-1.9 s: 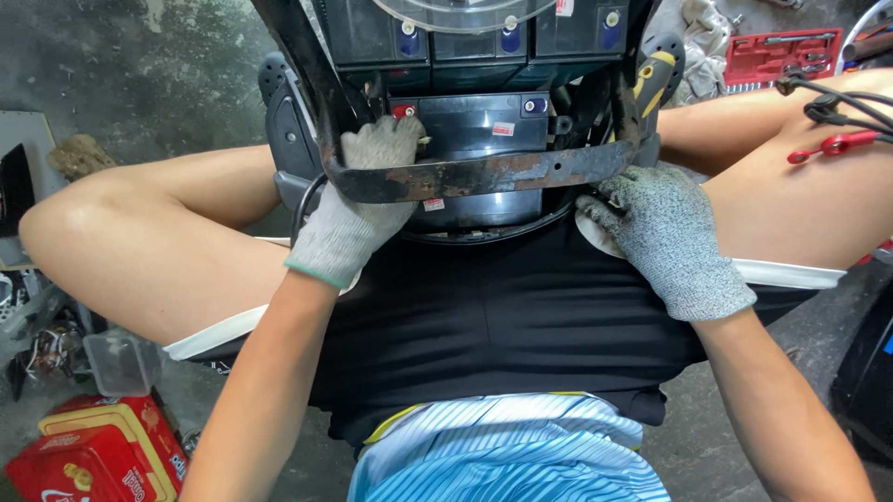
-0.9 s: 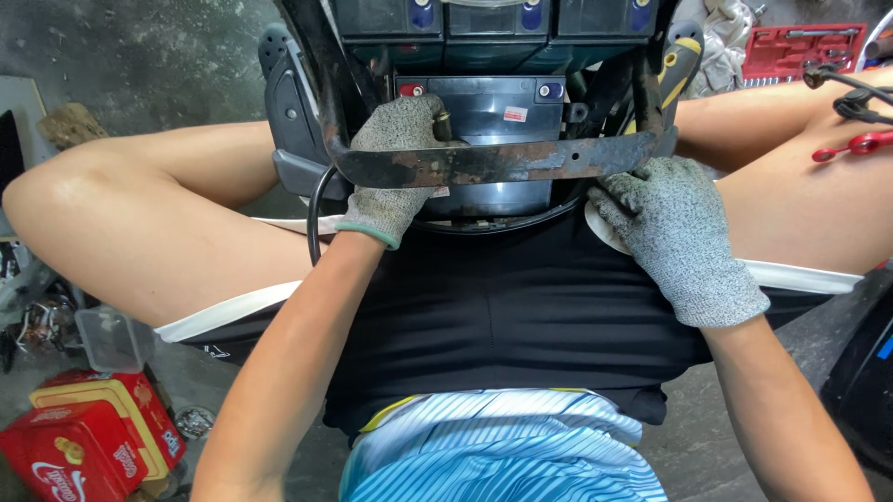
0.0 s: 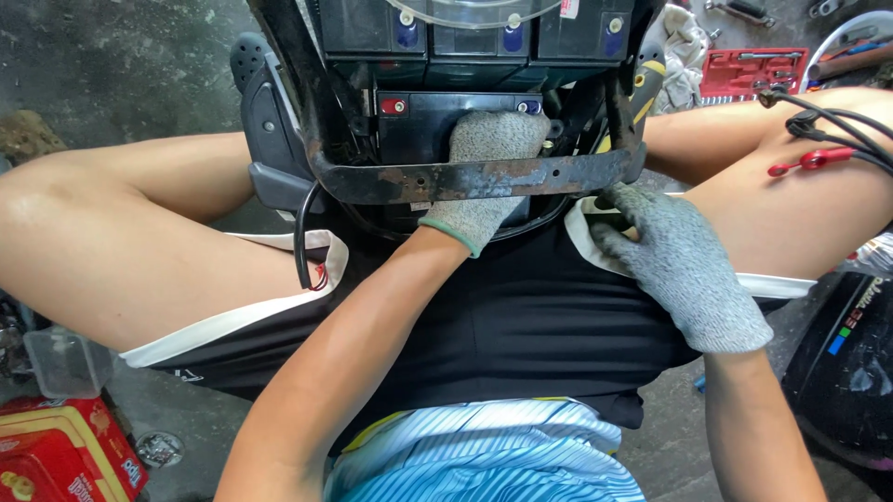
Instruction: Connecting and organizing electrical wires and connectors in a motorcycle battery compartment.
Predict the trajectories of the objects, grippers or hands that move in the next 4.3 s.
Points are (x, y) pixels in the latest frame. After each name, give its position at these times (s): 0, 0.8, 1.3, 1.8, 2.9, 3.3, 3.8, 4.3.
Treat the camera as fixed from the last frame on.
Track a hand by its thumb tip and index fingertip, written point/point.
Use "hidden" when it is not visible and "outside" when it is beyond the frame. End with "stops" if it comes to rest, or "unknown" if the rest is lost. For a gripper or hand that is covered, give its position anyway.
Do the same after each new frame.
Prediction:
left hand: (541, 153)/(536, 140) (553, 122)/(545, 117) (541, 158)/(538, 132) (549, 157)/(533, 137) (513, 185)/(506, 168) (508, 192)/(507, 177) (493, 194)/(500, 178) (516, 192)/(509, 178)
right hand: (598, 232)/(602, 202) (565, 182)/(560, 179) (549, 192)/(564, 169) (528, 191)/(559, 178) (628, 210)/(648, 170) (562, 214)/(583, 190) (535, 201)/(562, 173) (531, 205)/(548, 187)

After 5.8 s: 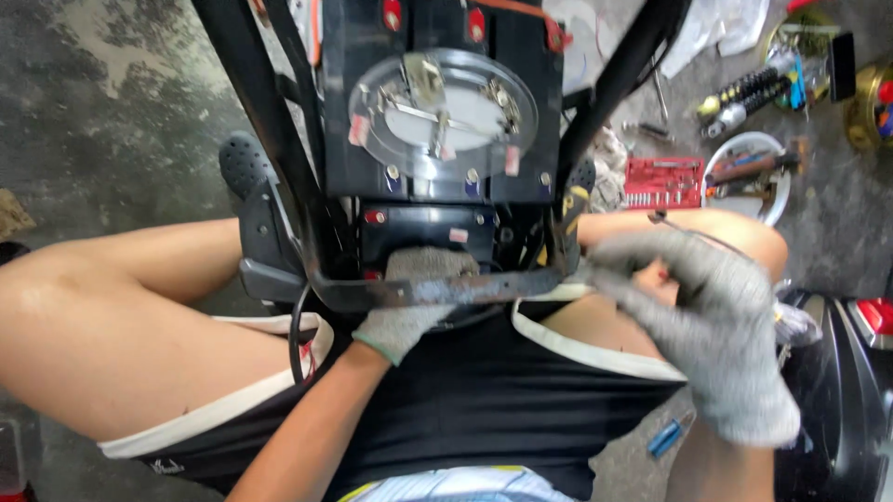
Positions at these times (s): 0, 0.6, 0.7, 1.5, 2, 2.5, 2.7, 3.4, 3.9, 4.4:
left hand: (473, 287)/(471, 277) (461, 279)/(460, 265) (459, 277)/(461, 267) (463, 278)/(464, 271) (469, 273)/(468, 262) (471, 274)/(467, 268) (473, 275)/(471, 265) (469, 286)/(464, 273) (487, 411)/(495, 383) (469, 361)/(474, 336)
right hand: (586, 286)/(602, 250) (498, 293)/(509, 276) (496, 291)/(509, 274) (490, 295)/(500, 274) (491, 294)/(502, 282) (491, 292)/(502, 276) (491, 295)/(497, 279) (489, 291)/(502, 277) (485, 289)/(505, 275) (492, 299)/(506, 288)

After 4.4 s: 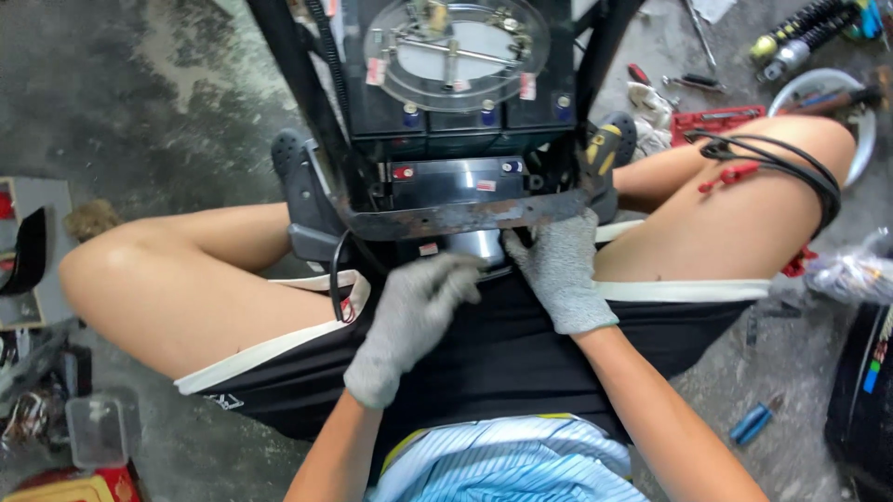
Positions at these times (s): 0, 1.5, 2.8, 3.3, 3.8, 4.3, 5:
left hand: (480, 278)/(485, 260) (506, 242)/(516, 222) (505, 249)/(512, 224) (486, 241)/(489, 226) (485, 241)/(501, 232) (512, 247)/(505, 230) (519, 266)/(523, 249)
right hand: (507, 234)/(520, 221) (510, 237)/(527, 219) (503, 249)/(517, 233) stops

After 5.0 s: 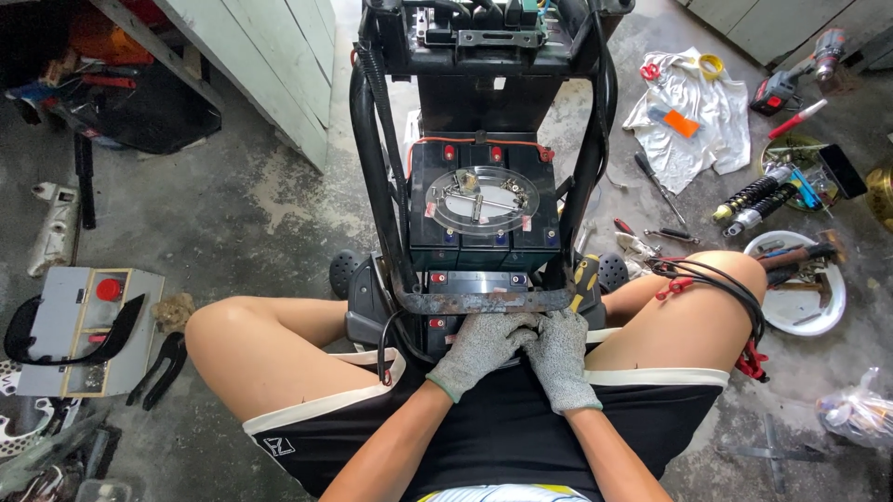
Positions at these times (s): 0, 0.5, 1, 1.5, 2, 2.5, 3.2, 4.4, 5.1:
left hand: (531, 336)/(533, 325) (519, 335)/(531, 319) (525, 328)/(522, 315) (533, 334)/(531, 316) (515, 329)/(527, 318) (515, 325)/(525, 311) (525, 323)/(528, 311) (517, 330)/(541, 305) (516, 330)/(538, 307)

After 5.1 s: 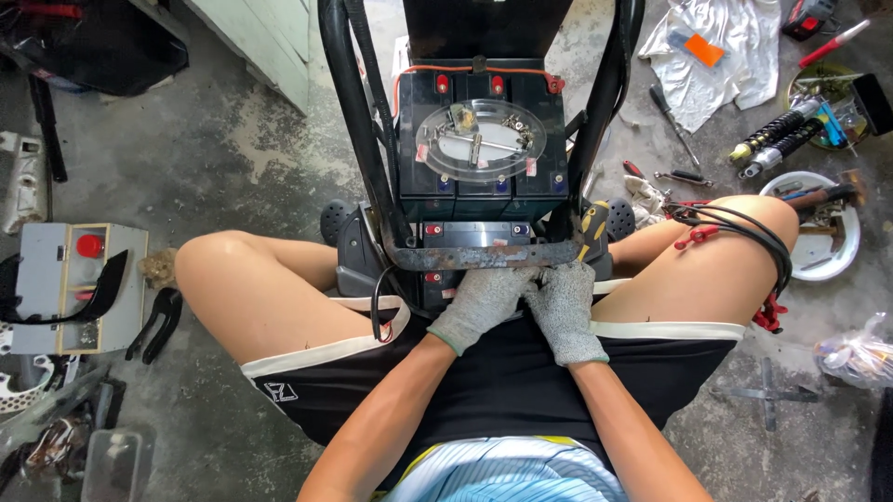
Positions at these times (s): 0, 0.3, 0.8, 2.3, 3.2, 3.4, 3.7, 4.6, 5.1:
left hand: (519, 285)/(542, 260) (517, 284)/(542, 271) (530, 281)/(522, 259) (467, 303)/(459, 269) (476, 280)/(486, 269) (484, 275)/(503, 262) (511, 273)/(508, 259) (534, 278)/(524, 260) (527, 277)/(531, 265)
right hand: (521, 285)/(535, 278) (521, 287)/(536, 279) (522, 279)/(534, 274) (543, 280)/(548, 257) (546, 278)/(556, 250) (541, 281)/(554, 263) (533, 285)/(545, 266) (540, 289)/(543, 263) (531, 280)/(543, 255)

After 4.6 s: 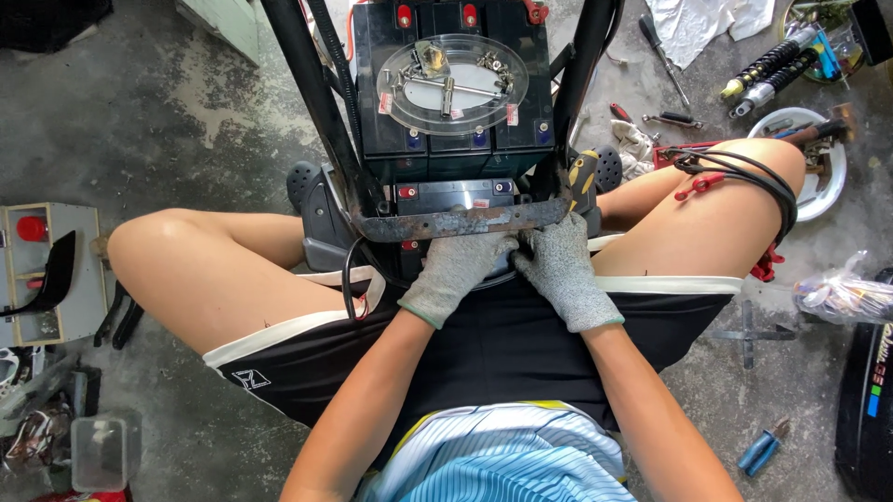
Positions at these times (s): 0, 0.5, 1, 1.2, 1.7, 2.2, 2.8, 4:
left hand: (508, 246)/(498, 228) (501, 246)/(505, 233) (520, 249)/(505, 230) (505, 246)/(500, 237) (504, 248)/(500, 247) (505, 250)/(505, 245) (484, 354)/(491, 336) (457, 316)/(463, 302)
right hand: (516, 258)/(518, 230) (506, 249)/(517, 221) (503, 242)/(518, 226) (507, 238)/(524, 222) (514, 232)/(526, 225) (508, 240)/(525, 225) (480, 358)/(475, 337) (474, 272)/(447, 225)

